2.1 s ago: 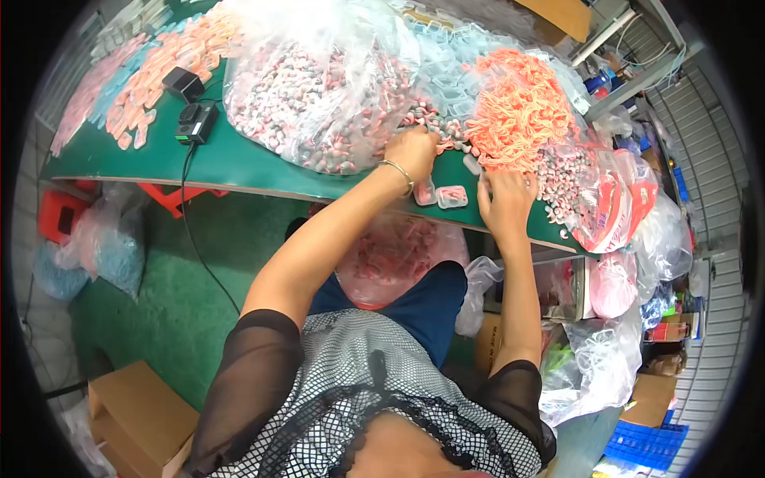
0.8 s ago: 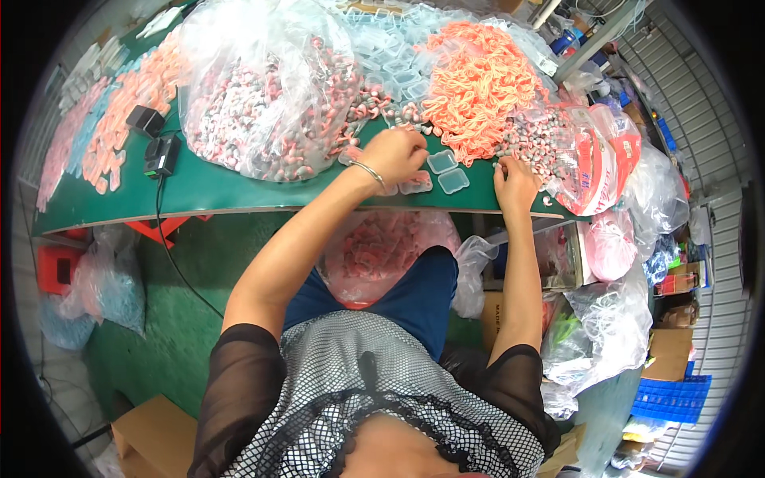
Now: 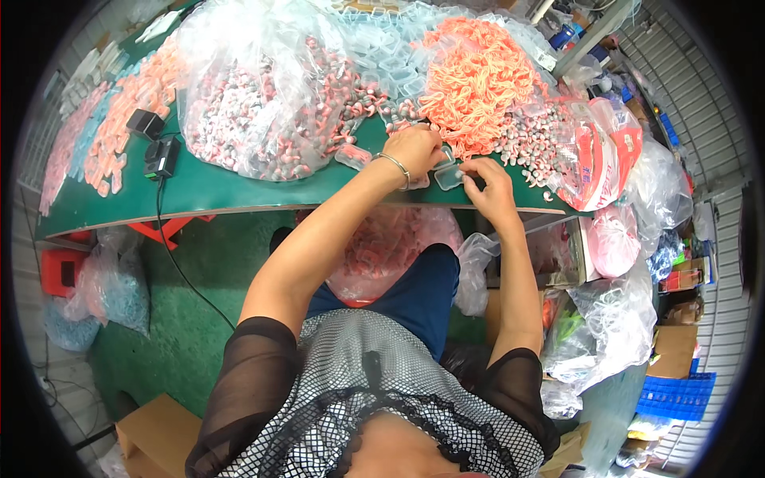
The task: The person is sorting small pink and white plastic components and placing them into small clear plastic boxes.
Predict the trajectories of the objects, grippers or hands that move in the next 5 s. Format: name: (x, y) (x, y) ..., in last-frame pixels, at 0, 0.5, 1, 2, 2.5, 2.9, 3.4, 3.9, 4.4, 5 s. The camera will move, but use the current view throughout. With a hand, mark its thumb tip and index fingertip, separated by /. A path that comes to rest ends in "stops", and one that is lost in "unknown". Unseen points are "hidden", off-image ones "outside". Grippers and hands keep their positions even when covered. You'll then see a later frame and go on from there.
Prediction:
clear hinged plastic box: (446, 168) (461, 175) (454, 174) (457, 178) (456, 178) (455, 180) (453, 178) (454, 178) (456, 184) (435, 183)
small orange cord: hidden hidden hidden (455, 155) (459, 155) (470, 155) (449, 182) (453, 184) hidden hidden
pink and grey clip: (460, 172) (477, 170) (457, 167) (456, 191) (456, 187) (456, 190) hidden hidden hidden hidden
left hand: (443, 155)/(433, 149) (451, 176)/(440, 169) (445, 178)/(434, 171) (446, 183)/(440, 178) (443, 194)/(445, 175) (440, 198)/(443, 178) (439, 198)/(444, 175) (439, 198)/(448, 172) (444, 192)/(445, 174) (425, 193)/(421, 179)
right hand: (466, 178)/(464, 167) (480, 173)/(481, 163) (462, 174)/(461, 163) (466, 190)/(463, 183) (472, 160)/(471, 154) (482, 159)/(483, 158) (464, 185)/(463, 180) (473, 169)/(472, 160) (456, 195)/(459, 178) (434, 150)/(433, 141)

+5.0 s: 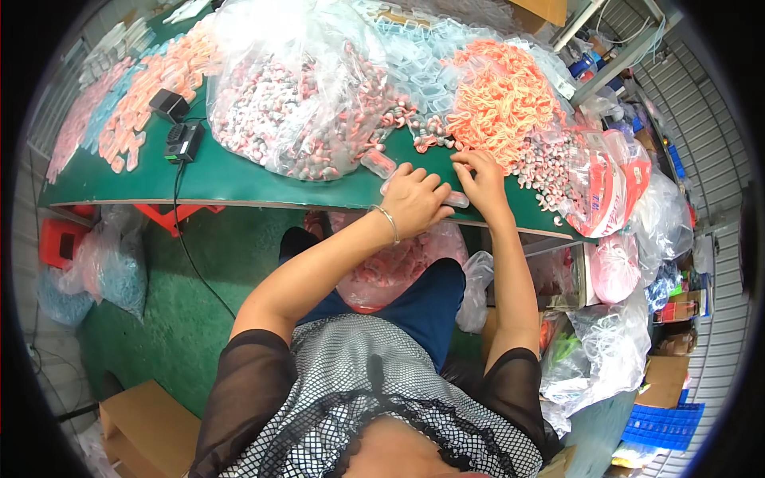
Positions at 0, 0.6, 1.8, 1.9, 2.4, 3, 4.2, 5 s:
clear hinged plastic box: hidden (423, 132) (490, 199) (490, 201) (478, 199) (478, 199) (482, 202) (485, 204)
pink and grey clip: hidden hidden hidden hidden hidden (515, 184) (490, 210) (485, 211)
left hand: (445, 208)/(443, 194) (446, 216)/(450, 193) (428, 149)/(426, 143) (430, 152)/(429, 145) (426, 173)/(425, 168) (429, 173)/(428, 170) (476, 219)/(477, 206) (471, 220)/(482, 197)
right hand: (456, 167)/(456, 159) (427, 148)/(417, 118) (497, 189)/(503, 173) (495, 193)/(501, 178) (522, 188)/(525, 183) (519, 189)/(523, 184) (489, 216)/(494, 212) (494, 167)/(496, 160)

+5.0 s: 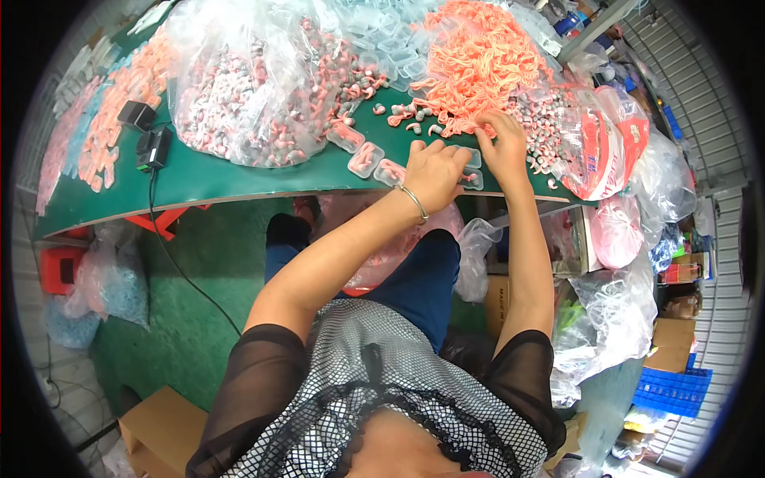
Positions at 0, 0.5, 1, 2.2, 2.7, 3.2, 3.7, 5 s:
filled clear plastic box: (391, 173) (391, 173) (391, 173) (391, 173) (391, 173) (395, 191) (393, 187) hidden
clear hinged plastic box: (471, 170) (469, 169) (473, 171) (451, 167) (430, 162) (423, 166) stops
clear hinged plastic box: hidden hidden hidden hidden hidden hidden (463, 109) (476, 161)
small orange cord: (475, 127) (467, 176) (469, 176) hidden hidden hidden hidden hidden
left hand: (457, 188)/(466, 163) (457, 189)/(463, 165) (455, 189)/(465, 154) (439, 181)/(440, 162) (436, 175)/(432, 167) (417, 143)/(416, 132) (419, 131)/(417, 126) (460, 157)/(453, 152)
right hand: (476, 130)/(479, 123) (476, 176)/(475, 170) (477, 159)/(478, 147) (454, 123)/(454, 118) (423, 80)/(415, 61) (424, 82)/(422, 64) (471, 130)/(475, 124) (498, 164)/(505, 160)

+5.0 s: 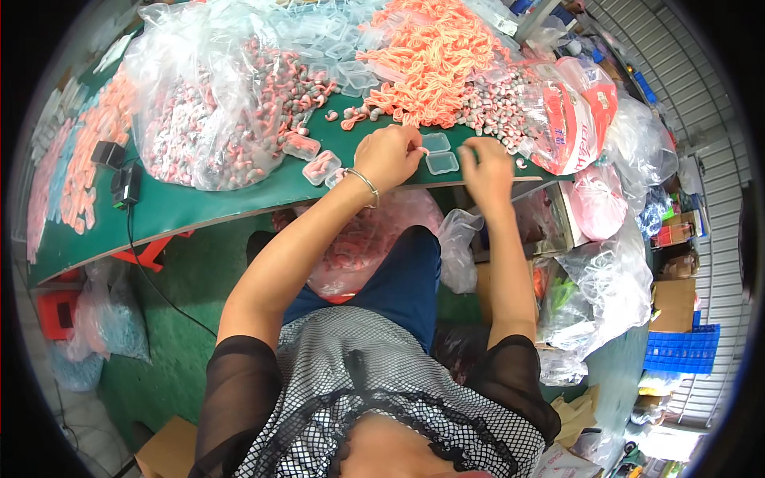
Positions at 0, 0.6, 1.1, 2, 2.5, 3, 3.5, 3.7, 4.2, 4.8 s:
filled clear plastic box: (300, 146) (300, 146) (300, 146) (300, 146) (300, 146) (300, 146) (300, 146) (300, 146) (300, 146) (324, 148)
clear hinged plastic box: (363, 167) (363, 167) (363, 167) (363, 167) (363, 167) (363, 167) (363, 167) (363, 167) (346, 171) (328, 176)
clear hinged plastic box: (439, 153) (444, 153) (440, 149) (440, 149) (437, 151) (441, 155) (437, 161) (440, 163) (412, 160) (388, 170)
left hand: (421, 151)/(414, 147) (442, 164)/(437, 159) (439, 169)/(434, 159) (430, 170)/(431, 134) (426, 171)/(427, 156) (423, 173)/(422, 149) (423, 169)/(422, 154) (424, 164)/(426, 152) (398, 175)/(397, 155) (367, 204)/(358, 167)
right hand: (463, 152)/(470, 148) (466, 158)/(463, 153) (452, 162)/(445, 152) (452, 149)/(452, 142) (448, 144)/(444, 132) (450, 147)/(455, 137) (450, 167)/(452, 157) (443, 174)/(446, 158) (416, 165)/(419, 151) (381, 190)/(375, 155)

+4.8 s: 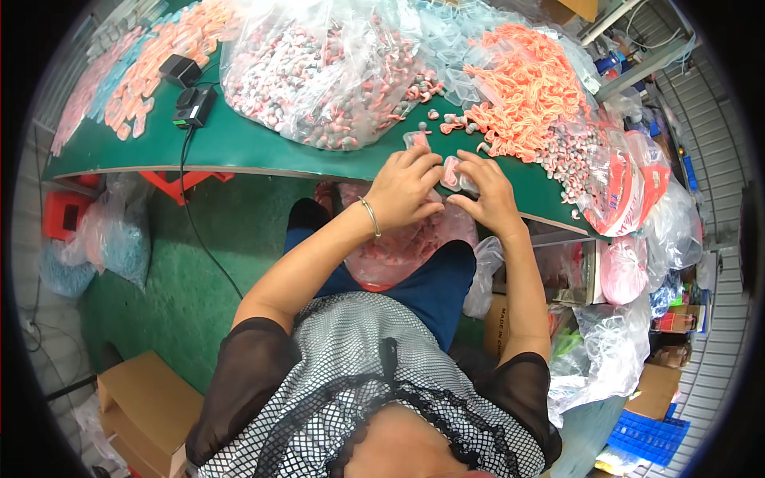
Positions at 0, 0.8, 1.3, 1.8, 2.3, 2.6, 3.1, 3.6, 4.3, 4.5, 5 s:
filled clear plastic box: (417, 142) (405, 181) hidden hidden hidden hidden hidden hidden hidden hidden hidden
clear hinged plastic box: (451, 173) (431, 179) hidden hidden hidden hidden hidden hidden hidden hidden hidden
clear hinged plastic box: hidden hidden hidden hidden hidden (464, 133) (457, 168) (441, 159) (450, 160) stops
pink and grey earplugs: hidden hidden hidden hidden hidden hidden hidden (427, 143) (439, 154) (439, 155) (445, 169)
left hand: (437, 207)/(442, 171) (427, 193)/(424, 170) (393, 248)/(386, 255) (398, 258)/(403, 253) (429, 137)/(431, 127) (429, 131)/(428, 121) (426, 149)/(420, 143) (419, 145)/(420, 138) (433, 155)/(431, 149) (438, 158)/(435, 151) (444, 172)/(441, 166)
right hand: (453, 198)/(459, 165) (437, 204)/(439, 190) (391, 247)/(390, 253) (421, 252)/(414, 249) (487, 111)/(491, 103) (473, 155)/(474, 146) (474, 175)/(467, 162) (432, 179)/(449, 172) (538, 164)/(541, 159) (540, 166)/(543, 162) (463, 180)/(463, 170)

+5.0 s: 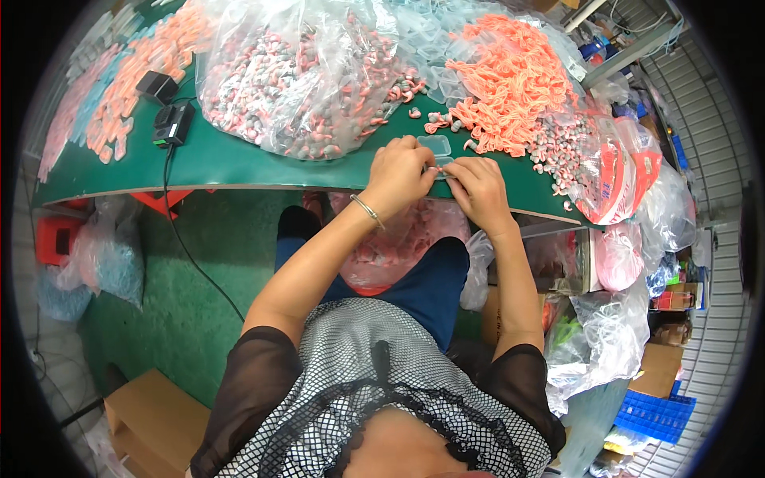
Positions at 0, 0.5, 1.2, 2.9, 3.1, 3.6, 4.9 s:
clear hinged plastic box: (438, 157) (436, 157) (433, 162) (430, 165) (404, 157) (411, 161) hidden
clear hinged plastic box: hidden hidden hidden hidden hidden (444, 133) (450, 163)
left hand: (432, 171)/(428, 165) (432, 178)/(430, 156) (425, 186)/(425, 160) (420, 174)/(415, 160) (398, 169)/(396, 157) (411, 135)/(414, 126) (423, 139)/(420, 136)
right hand: (452, 178)/(452, 169) (453, 167)/(452, 161) (454, 158)/(456, 153) (434, 173)/(436, 157) (449, 99)/(454, 93) (454, 157)/(459, 153) (515, 159)/(521, 153)

